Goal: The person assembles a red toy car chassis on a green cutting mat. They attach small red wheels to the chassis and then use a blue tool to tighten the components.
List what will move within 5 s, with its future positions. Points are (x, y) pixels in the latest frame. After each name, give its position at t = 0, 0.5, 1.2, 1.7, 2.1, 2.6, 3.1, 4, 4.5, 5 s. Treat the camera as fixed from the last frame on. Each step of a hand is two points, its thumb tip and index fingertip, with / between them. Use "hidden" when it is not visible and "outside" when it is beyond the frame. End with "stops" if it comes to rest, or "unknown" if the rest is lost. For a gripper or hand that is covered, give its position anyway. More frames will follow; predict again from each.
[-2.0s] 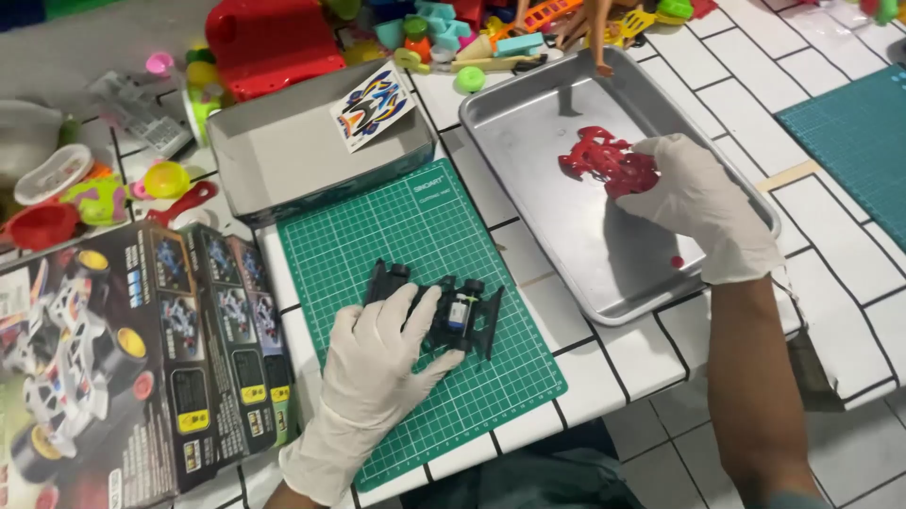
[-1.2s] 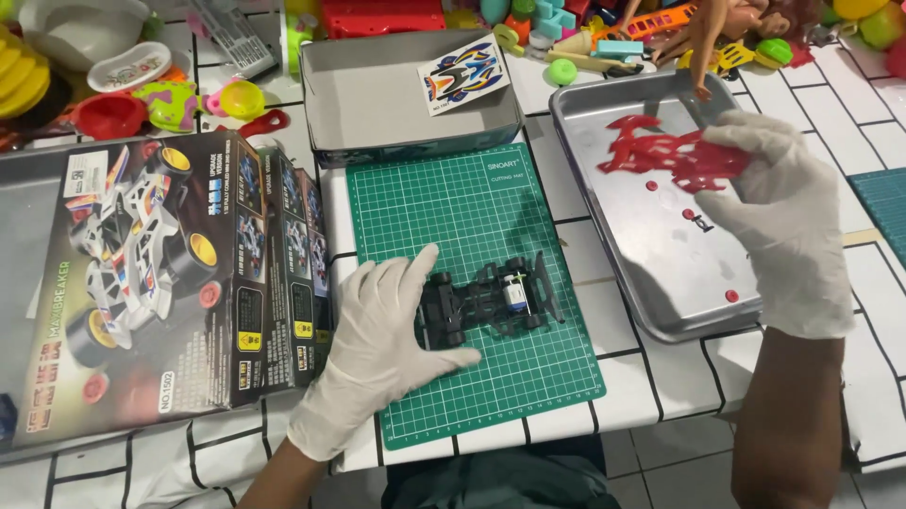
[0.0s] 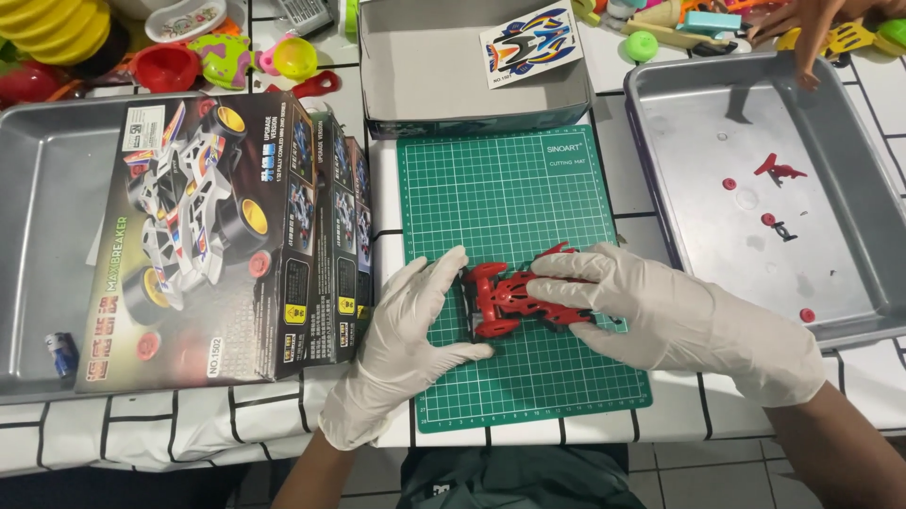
black toy car chassis: (532, 303) (530, 302) (529, 301) (529, 303) (528, 302) (535, 303) (581, 257) (575, 284) (565, 260) (563, 262)
red toy car body shell: (529, 297) (527, 297) (526, 295) (524, 299) (524, 300) (532, 300) (572, 255) (563, 304) (560, 279) (555, 285)
small black plastic clip: (783, 232) (783, 232) (783, 232) (783, 232) (783, 232) (783, 232) (783, 232) (783, 232) (760, 232) (730, 233)
left hand: (495, 356)/(457, 255) (493, 353)/(462, 257) (492, 356)/(457, 256) (496, 359)/(461, 261) (494, 358)/(463, 261) (493, 346)/(496, 291) (527, 349)/(520, 245) (581, 325)/(572, 261) (575, 283)/(560, 246) (565, 284)/(554, 245)
right hand: (572, 324)/(525, 287) (565, 337)/(524, 294) (525, 311)/(516, 271) (531, 319)/(508, 285) (523, 322)/(503, 287) (597, 274)/(589, 239) (612, 254)/(624, 207) (602, 293)/(611, 282) (787, 219)/(780, 204) (729, 252)/(739, 229)

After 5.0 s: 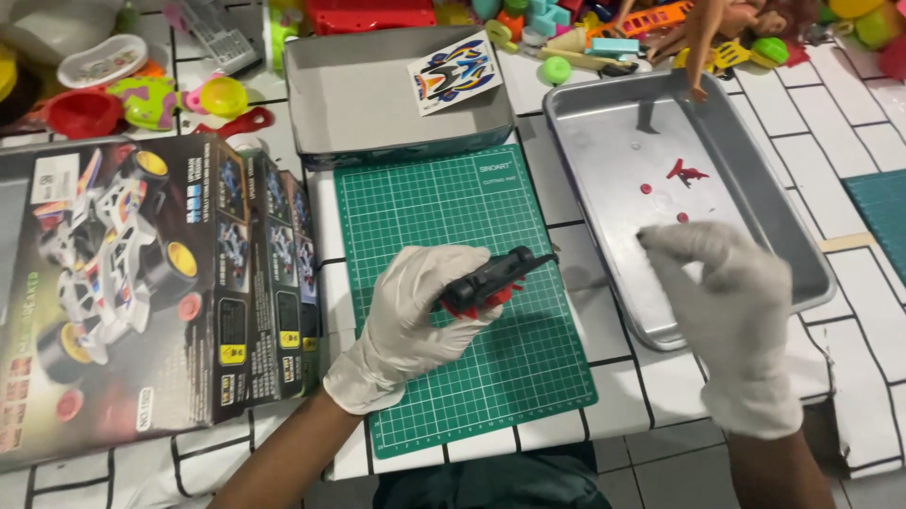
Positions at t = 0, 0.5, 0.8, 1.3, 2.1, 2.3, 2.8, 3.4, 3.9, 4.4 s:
black toy car chassis: (493, 276) (495, 278) (495, 272) (489, 281) (490, 318) (492, 321) (459, 256) (453, 262) (473, 267) (477, 257)
red toy car body shell: (487, 298) (475, 307) (476, 301) (480, 308) (490, 337) (478, 349) (462, 278) (454, 268) (473, 275) (480, 284)
small black plastic clip: (644, 235) (512, 289) (506, 287) hidden hidden hidden hidden hidden hidden hidden
small red spoiler: (687, 173) (687, 173) (687, 173) (687, 173) (687, 173) (687, 173) (686, 170) (684, 167) (618, 191) (509, 272)
left hand: (498, 296)/(482, 261) (507, 304)/(492, 256) (503, 303)/(490, 250) (492, 303)/(481, 260) (509, 332)/(495, 285) (507, 325)/(499, 289) (487, 281)/(458, 233) (463, 253)/(452, 234) (475, 282)/(470, 239) (485, 303)/(465, 235)
right hand: (642, 252)/(647, 232) (535, 275)/(519, 282) (518, 282)/(514, 283) (530, 311)/(558, 241) (518, 332)/(515, 250) (505, 331)/(502, 278) (621, 213)/(637, 158) (693, 183)/(687, 144) (621, 202)/(613, 184) (520, 273)/(516, 263)

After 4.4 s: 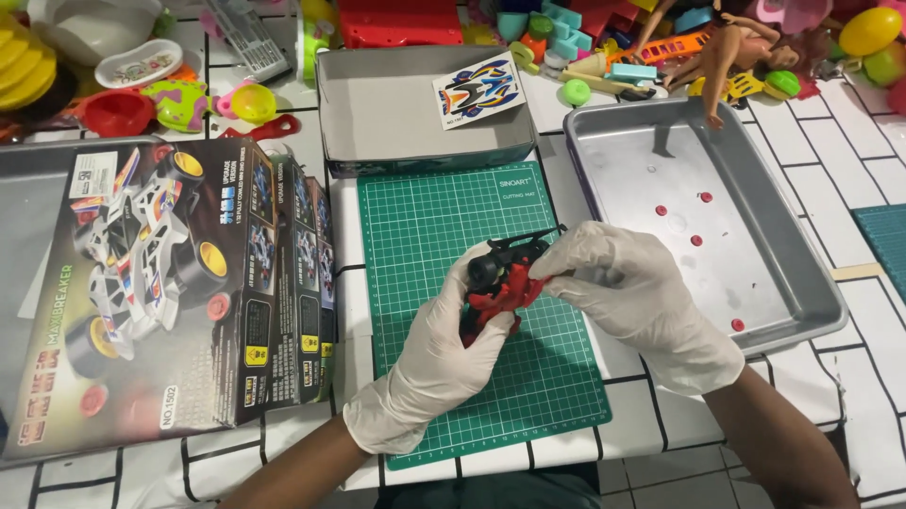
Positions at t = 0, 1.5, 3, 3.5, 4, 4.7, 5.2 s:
black toy car chassis: (501, 269) (539, 272) (481, 269) (479, 264) stops
red toy car body shell: (503, 296) (530, 290) (481, 273) (480, 267) stops
small red spoiler: (535, 284) (582, 254) (478, 208) (472, 203) (464, 201) stops
small red roller wheel: (695, 240) (695, 240) (587, 294) (530, 323) stops
left hand: (506, 315)/(489, 247) (394, 225)/(416, 233) (497, 280)/(483, 256) (500, 275)/(482, 250) (497, 272)/(480, 248) (492, 275)/(477, 253) (492, 276)/(478, 256)
right hand: (545, 286)/(542, 276) (554, 273)/(553, 247) (579, 300)/(582, 291) (529, 339)/(524, 319) (526, 337)/(529, 321) (523, 334)/(528, 319) (523, 330)/(530, 316)

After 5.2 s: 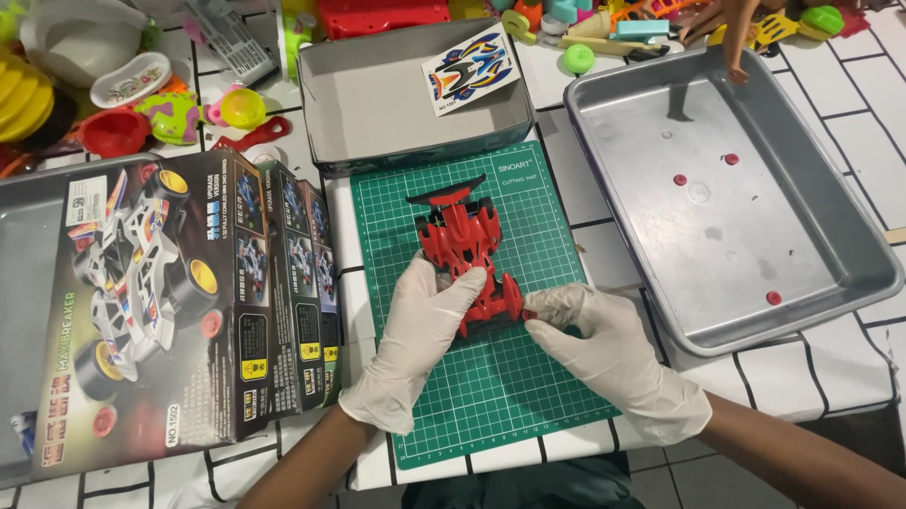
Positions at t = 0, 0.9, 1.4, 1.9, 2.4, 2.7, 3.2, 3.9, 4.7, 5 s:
black toy car chassis: (469, 259) (481, 279) (510, 325) (517, 331) (515, 332) (516, 333) (513, 330) (515, 331) (522, 352) (524, 366)
red toy car body shell: (470, 262) (481, 282) (509, 328) (515, 334) (514, 334) (515, 336) (512, 333) (513, 333) (520, 355) (523, 368)
small red spoiler: (449, 197) (488, 208) (547, 262) (558, 275) (555, 277) (556, 278) (554, 276) (552, 274) (571, 301) (577, 324)
small red roller wheel: (529, 314) (520, 358) (508, 415) (506, 419) (503, 418) (503, 419) (503, 419) (506, 423) (496, 443) (481, 455)
small red roller wheel: (773, 297) (773, 297) (697, 293) (608, 288) (594, 288) (592, 289) (593, 289) (593, 288) (611, 326) (615, 353)
small red roller wheel: (731, 158) (731, 158) (731, 158) (731, 158) (731, 158) (731, 158) (731, 158) (731, 158) (737, 144) (741, 138)
left hand: (488, 270)/(474, 249) (478, 279)/(462, 289) (508, 318)/(494, 330) (518, 327)/(538, 318) (528, 334)/(532, 325) (526, 335)/(533, 326) (527, 328)/(536, 321) (512, 325)/(523, 308) (516, 363)/(549, 320) (510, 372)/(544, 315)
right hand: (525, 324)/(531, 309) (799, 296)/(796, 280) (798, 295)/(777, 307) (608, 293)/(612, 279) (583, 297)/(592, 259) (593, 299)/(596, 265) (589, 300)/(598, 271) (766, 186)/(733, 172) (767, 147)/(742, 148) (735, 154)/(737, 132)

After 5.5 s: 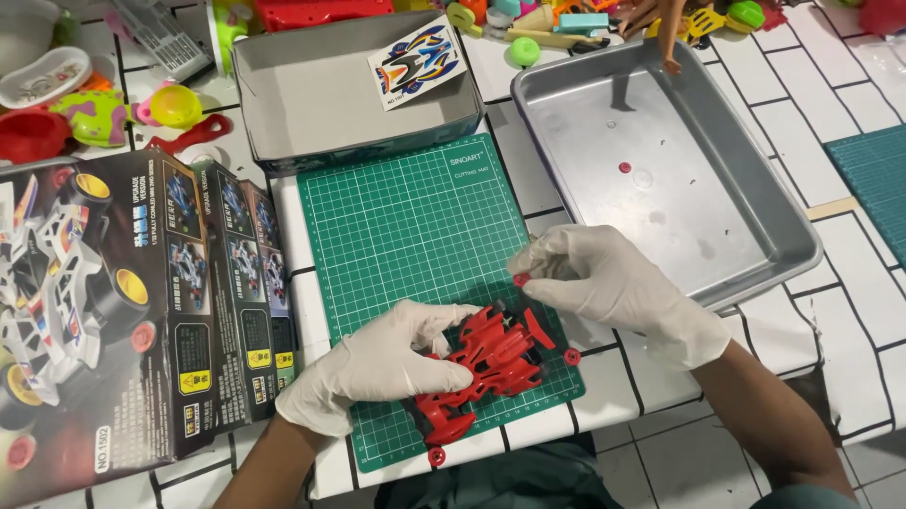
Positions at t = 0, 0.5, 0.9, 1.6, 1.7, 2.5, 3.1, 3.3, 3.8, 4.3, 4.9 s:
black toy car chassis: (481, 372) (484, 372) (484, 375) (477, 358) (481, 351) (458, 235) (437, 266) (444, 274) (464, 306) (469, 309) (470, 309)
red toy car body shell: (480, 373) (482, 374) (482, 376) (474, 358) (479, 352) (456, 229) (435, 261) (442, 266) (464, 298) (470, 300) (471, 301)
small red spoiler: (538, 329) (541, 334) (541, 339) (543, 315) (548, 311) (495, 274) (465, 314) (465, 324) (463, 369) (467, 375) (467, 379)
small red roller wheel: (436, 455) (436, 456) (435, 456) (438, 445) (440, 437) (370, 193) (366, 215) (378, 211) (421, 223) (432, 225) (435, 225)
small red roller wheel: (572, 356) (572, 359) (573, 363) (573, 343) (579, 339) (469, 316) (430, 352) (425, 359) (412, 384) stops
small red roller wheel: (521, 280) (521, 286) (525, 287) (519, 269) (525, 264) (517, 292) (510, 314) (510, 328) (504, 387) (504, 393) (504, 395)
small red roller wheel: (624, 167) (624, 167) (624, 167) (624, 167) (624, 167) (624, 167) (624, 167) (624, 167) (578, 198) (521, 236) (519, 238)
left hand: (466, 381)/(490, 308) (464, 379)/(493, 311) (461, 381)/(496, 311) (435, 302)/(481, 284) (416, 269)/(492, 275) (408, 258)/(466, 247) (445, 277)/(455, 258) (450, 282)/(459, 261) (484, 333)/(487, 294) (471, 335)/(472, 299) (471, 335)/(475, 300)
right hand: (525, 293)/(516, 270) (525, 295)/(518, 275) (528, 302)/(518, 278) (523, 288)/(498, 249) (533, 291)/(515, 247) (508, 258)/(515, 208) (590, 285)/(593, 219) (647, 203)/(641, 178) (640, 169)/(630, 168) (527, 252)/(518, 226) (518, 257)/(518, 237)

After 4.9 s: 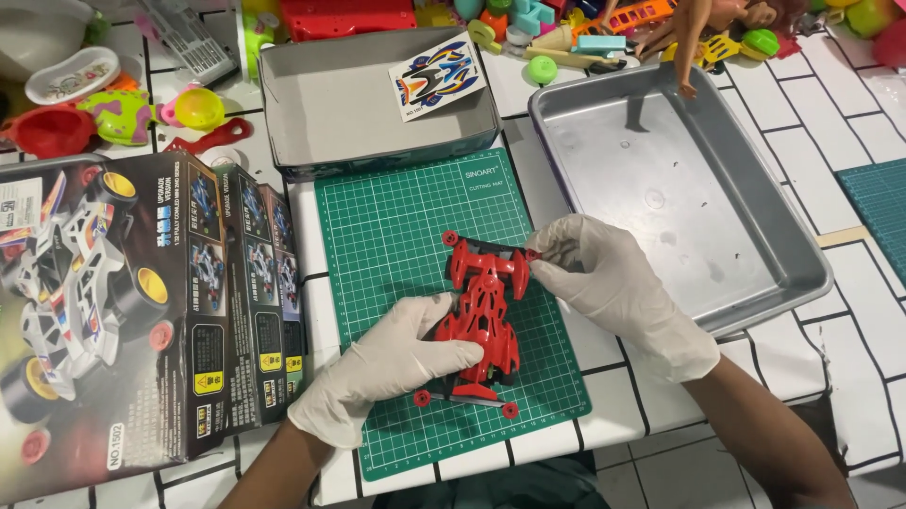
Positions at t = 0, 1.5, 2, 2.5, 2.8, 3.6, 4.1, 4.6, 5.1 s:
black toy car chassis: (480, 322) (460, 294) (453, 280) stops
red toy car body shell: (481, 314) (459, 286) (451, 273) stops
small red spoiler: (474, 392) (474, 348) (475, 334) stops
small red roller wheel: (449, 238) (408, 223) (393, 219) stops
small red roller wheel: (420, 399) (429, 375) (433, 367) stops
small red roller wheel: (510, 410) (516, 359) (514, 341) (513, 339) (514, 338) (510, 339) stops
small red roller wheel: (532, 254) (488, 213) (469, 203) (461, 202) stops
tiny dark screw: (704, 204) hidden hidden (511, 325) (511, 327) (508, 329) stops
left hand: (481, 348)/(484, 313) (465, 301)/(481, 278) (459, 293)/(470, 272) (471, 293)/(469, 277) stops
right hand: (530, 273)/(530, 253) (725, 198)/(720, 185) (679, 216)/(690, 191) (523, 339)/(512, 312) (517, 344)/(508, 317) (515, 342)/(506, 325) stops

